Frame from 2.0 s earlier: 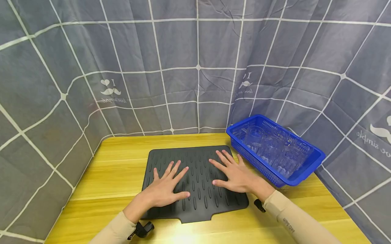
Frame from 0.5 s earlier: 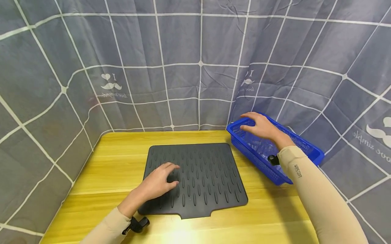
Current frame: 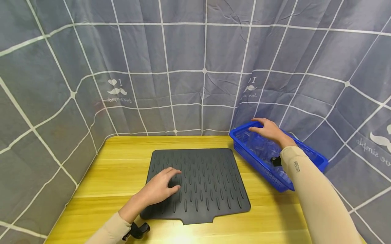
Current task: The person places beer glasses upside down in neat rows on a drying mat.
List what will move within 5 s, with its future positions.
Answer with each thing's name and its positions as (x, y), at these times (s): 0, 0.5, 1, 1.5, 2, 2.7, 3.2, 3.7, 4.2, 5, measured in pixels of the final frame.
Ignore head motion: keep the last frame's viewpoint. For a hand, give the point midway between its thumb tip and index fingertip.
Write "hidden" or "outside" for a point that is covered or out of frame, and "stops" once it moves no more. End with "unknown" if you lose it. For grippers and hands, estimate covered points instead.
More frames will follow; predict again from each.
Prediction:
clear glass beer mug with handle: (256, 142) (256, 142) (256, 142) (256, 140) (256, 138) (257, 132) (257, 131) (250, 135) (240, 144) (224, 156)
right hand: (248, 124) (251, 131) (250, 134) (252, 131) (254, 128) (258, 120) (260, 120) (256, 124) (248, 132) (237, 145)

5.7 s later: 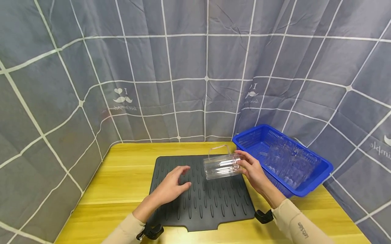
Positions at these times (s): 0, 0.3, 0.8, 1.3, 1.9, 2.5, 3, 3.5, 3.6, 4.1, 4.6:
clear glass beer mug with handle: (222, 167) (217, 170) (212, 174) (209, 176) (206, 176) (198, 172) (194, 169) (188, 167) (187, 167) (180, 163) (172, 157)
left hand: (189, 176) (191, 175) (194, 174) (197, 172) (193, 171) (185, 164) (181, 161) (178, 158) (177, 158) (172, 154) (167, 148)
right hand: (234, 156) (230, 161) (223, 166) (222, 168) (219, 169) (219, 170) (222, 170) (226, 170) (227, 170) (230, 171) (232, 173)

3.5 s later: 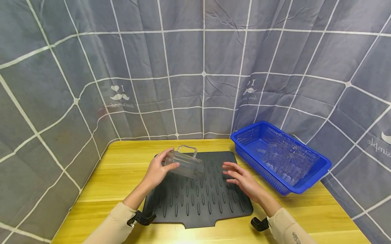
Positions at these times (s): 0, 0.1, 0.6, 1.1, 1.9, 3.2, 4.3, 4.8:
clear glass beer mug with handle: (185, 165) (184, 164) (177, 160) (169, 154) (163, 153) (166, 152) stops
left hand: (174, 155) (173, 155) (169, 152) (164, 146) (162, 144) (165, 143) stops
right hand: (224, 167) (224, 167) (228, 168) (229, 170) (230, 176) (231, 178) (233, 177) (234, 176)

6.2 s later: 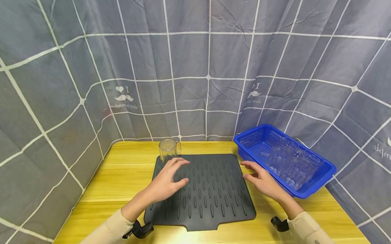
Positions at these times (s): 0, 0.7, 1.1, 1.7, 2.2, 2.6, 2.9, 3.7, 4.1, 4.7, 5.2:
clear glass beer mug with handle: (279, 155) (279, 155) (279, 155) (279, 155) (279, 155) (279, 155) (279, 155) (277, 155) (275, 153) (273, 151) (271, 144)
left hand: (187, 171) (190, 183) (191, 184) (193, 184) (193, 185) (193, 184) (194, 185) (193, 188) stops
right hand: (240, 168) (246, 157) (253, 149) (262, 148) (268, 151) (269, 153) (269, 154) (269, 154) (271, 150) (273, 143) (274, 134)

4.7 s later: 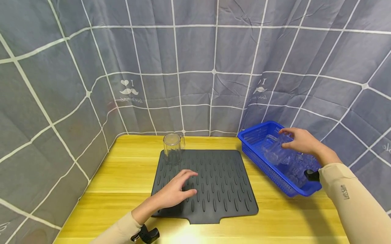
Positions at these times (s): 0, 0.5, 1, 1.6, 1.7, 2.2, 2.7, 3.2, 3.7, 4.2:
clear glass beer mug with handle: (278, 148) (276, 141) (269, 139) (257, 147) (256, 148) (249, 155) (242, 160) (236, 164) (230, 166) (222, 169)
left hand: (196, 183) (196, 184) (197, 183) (197, 182) (197, 182) (197, 181) (194, 180) (197, 178) (198, 175) (197, 171)
right hand: (278, 140) (279, 132) (275, 130) (265, 138) (264, 140) (259, 146) (252, 152) (246, 157) (240, 160) (232, 163)

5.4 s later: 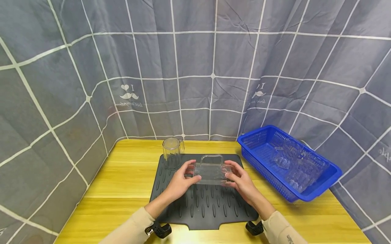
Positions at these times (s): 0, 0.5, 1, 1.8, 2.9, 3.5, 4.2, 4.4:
clear glass beer mug with handle: (211, 174) (209, 170) (206, 166) (200, 156) (198, 153) (200, 153) stops
left hand: (197, 168) (197, 163) (197, 155) (198, 145) (201, 143) (203, 143) stops
right hand: (223, 168) (221, 167) (225, 167) (231, 172) (234, 175) (235, 175) (237, 173) (238, 171)

